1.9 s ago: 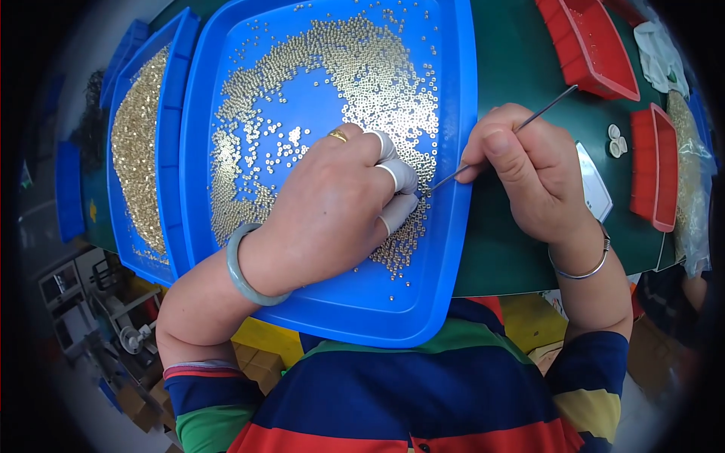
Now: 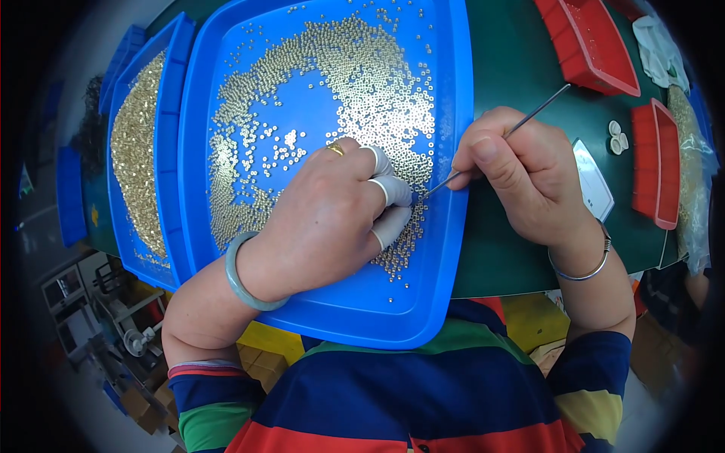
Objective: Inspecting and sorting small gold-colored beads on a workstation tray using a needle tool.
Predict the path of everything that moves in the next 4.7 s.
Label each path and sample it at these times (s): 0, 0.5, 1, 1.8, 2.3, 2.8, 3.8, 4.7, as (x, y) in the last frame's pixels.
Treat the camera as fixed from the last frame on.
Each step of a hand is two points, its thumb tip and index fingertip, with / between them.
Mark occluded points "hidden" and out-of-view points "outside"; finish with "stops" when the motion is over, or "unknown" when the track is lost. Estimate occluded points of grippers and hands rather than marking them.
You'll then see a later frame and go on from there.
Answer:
long metal needle tool: (498, 142) (500, 139) (498, 140) (499, 130) (674, 111) hidden hidden hidden
right hand: (475, 141)/(461, 165) (476, 141)/(462, 165) (475, 142)/(462, 163) (478, 122)/(462, 151) unknown

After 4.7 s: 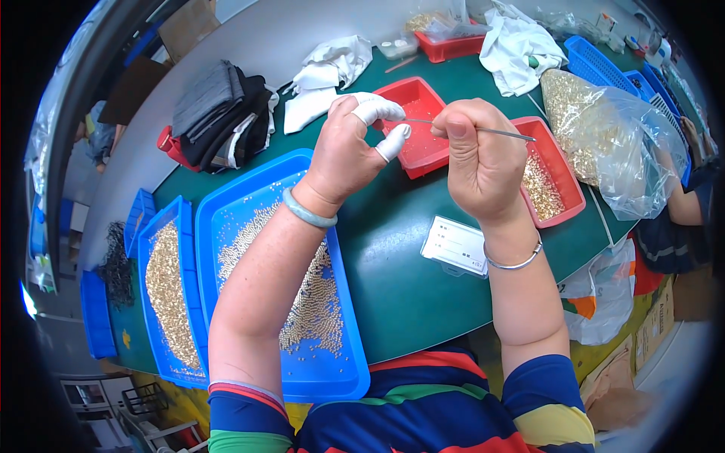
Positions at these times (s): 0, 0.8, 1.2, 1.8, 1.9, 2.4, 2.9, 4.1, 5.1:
long metal needle tool: (470, 128) (489, 129) (478, 131) (485, 112) (475, 121) (452, 151) (415, 167) (329, 216) (328, 227)
left hand: (400, 130)/(396, 119) (403, 126)/(396, 114) (403, 128)/(399, 115) (266, 191)/(282, 167) (227, 236)/(244, 216) (180, 308)/(187, 298) (226, 259)/(224, 248) (248, 282)/(244, 277) (231, 269)/(231, 267)
right hand: (451, 117)/(443, 117) (475, 117)/(465, 116) (466, 123)/(454, 117) (520, 108)/(479, 100) (510, 113)/(470, 108) (472, 141)/(439, 138) (435, 160)/(406, 150) (324, 213)/(332, 207) (328, 228)/(332, 222)

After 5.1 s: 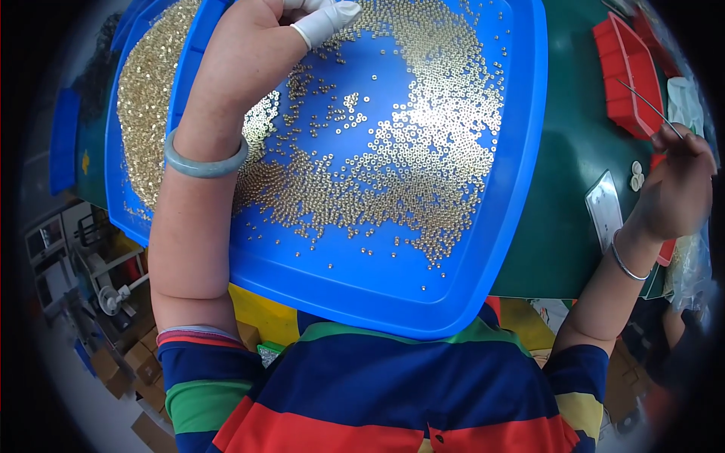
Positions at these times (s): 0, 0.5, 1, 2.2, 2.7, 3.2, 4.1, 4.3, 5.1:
long metal needle tool: (668, 123) (677, 148) (676, 154) (612, 140) (539, 99) (539, 81) (544, 80) (545, 80) (537, 75)
large blue tray of gold beads: (374, 122) (374, 122) (362, 131) (352, 126) (369, 114) stops
left hand: (334, 16)/(327, 16) (337, 210)/(336, 168) (319, 334)/(322, 315) (289, 328)/(291, 310) (219, 66)/(216, 32) (233, 55)/(230, 22) (235, 54)/(233, 22) (232, 55)/(230, 23) (225, 58)/(225, 21)

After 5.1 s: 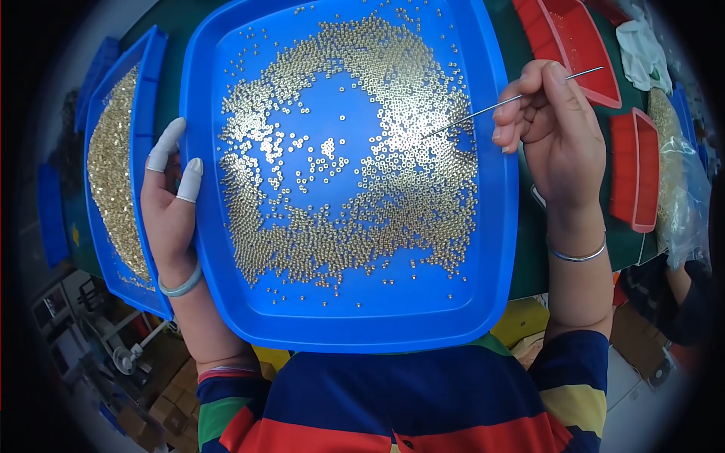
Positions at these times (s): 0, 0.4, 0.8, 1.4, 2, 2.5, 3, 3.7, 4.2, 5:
long metal needle tool: (512, 100) (507, 103) (506, 103) (492, 118) (504, 96) (497, 85) (489, 107) (457, 136) (437, 128) (436, 113)
large blue tray of gold beads: (347, 156) (348, 156) (348, 158) (347, 161) (348, 156) (347, 155) (349, 163) (347, 174) (343, 172) (342, 165)
left hand: (196, 161)/(180, 121) (194, 165)/(177, 126) (193, 167)/(177, 130) (190, 179)/(176, 142) (198, 161)/(185, 121) (200, 152)/(187, 113) (194, 176)/(181, 139) (185, 198)/(172, 163) (181, 199)/(168, 163) (180, 193)/(169, 159)
right hand: (562, 68)/(518, 82) (558, 70)/(511, 85) (552, 72)/(506, 87) (542, 88)/(493, 102) (549, 66)/(509, 79) (538, 54)/(501, 68) (530, 79)/(485, 94) (507, 103)/(461, 124) (483, 95)/(442, 114) (484, 80)/(446, 99)

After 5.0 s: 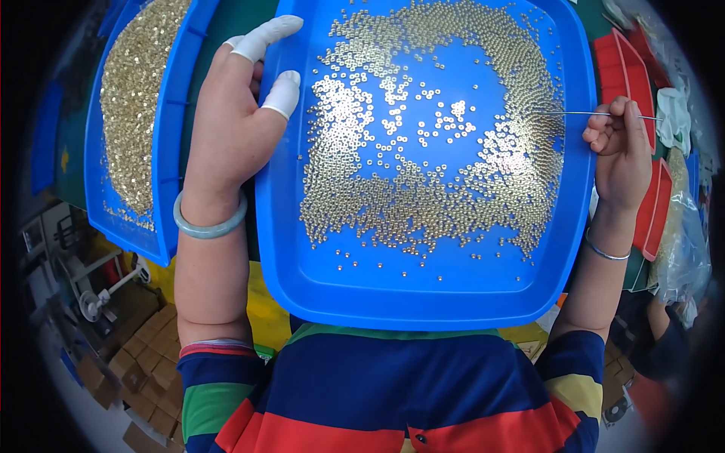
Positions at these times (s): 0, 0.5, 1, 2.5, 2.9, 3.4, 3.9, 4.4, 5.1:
long metal needle tool: (597, 113) (610, 121) (624, 133) (619, 118) (611, 125) (609, 132) (603, 125) stops
large blue tray of gold beads: (433, 127) (438, 134) stops
left hand: (287, 80)/(296, 28) (280, 80)/(284, 27) (295, 244)/(270, 190) (247, 201)/(227, 150) (232, 212)/(221, 173) (220, 235)/(208, 199) (238, 229)/(219, 193) (255, 222)/(234, 182) (262, 218)/(240, 177)
right hand: (635, 109)/(612, 109) (642, 116)/(620, 115) (651, 128)/(627, 125) (644, 110)/(622, 110) (641, 116)/(617, 115) (634, 126)/(612, 125) (631, 118)/(608, 119) (631, 114)/(607, 115) (631, 114)/(610, 113)

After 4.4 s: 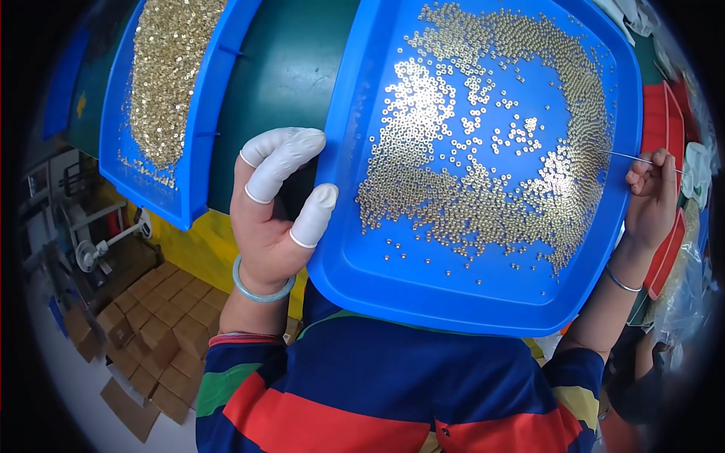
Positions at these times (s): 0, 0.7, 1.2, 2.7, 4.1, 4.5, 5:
long metal needle tool: (642, 160) (646, 160) (651, 159) (676, 175) (675, 208) stops
large blue tray of gold beads: (487, 138) (488, 137) (489, 132) (491, 122) stops
left hand: (330, 192)/(318, 141) (343, 188)/(330, 137) (356, 182)/(345, 129) (413, 110)/(459, 88) (450, 113)/(484, 93) stops
right hand: (671, 161)/(654, 158) (671, 161)/(656, 157) (675, 160)/(659, 157) (692, 175)/(678, 171) (690, 183)/(677, 206) stops

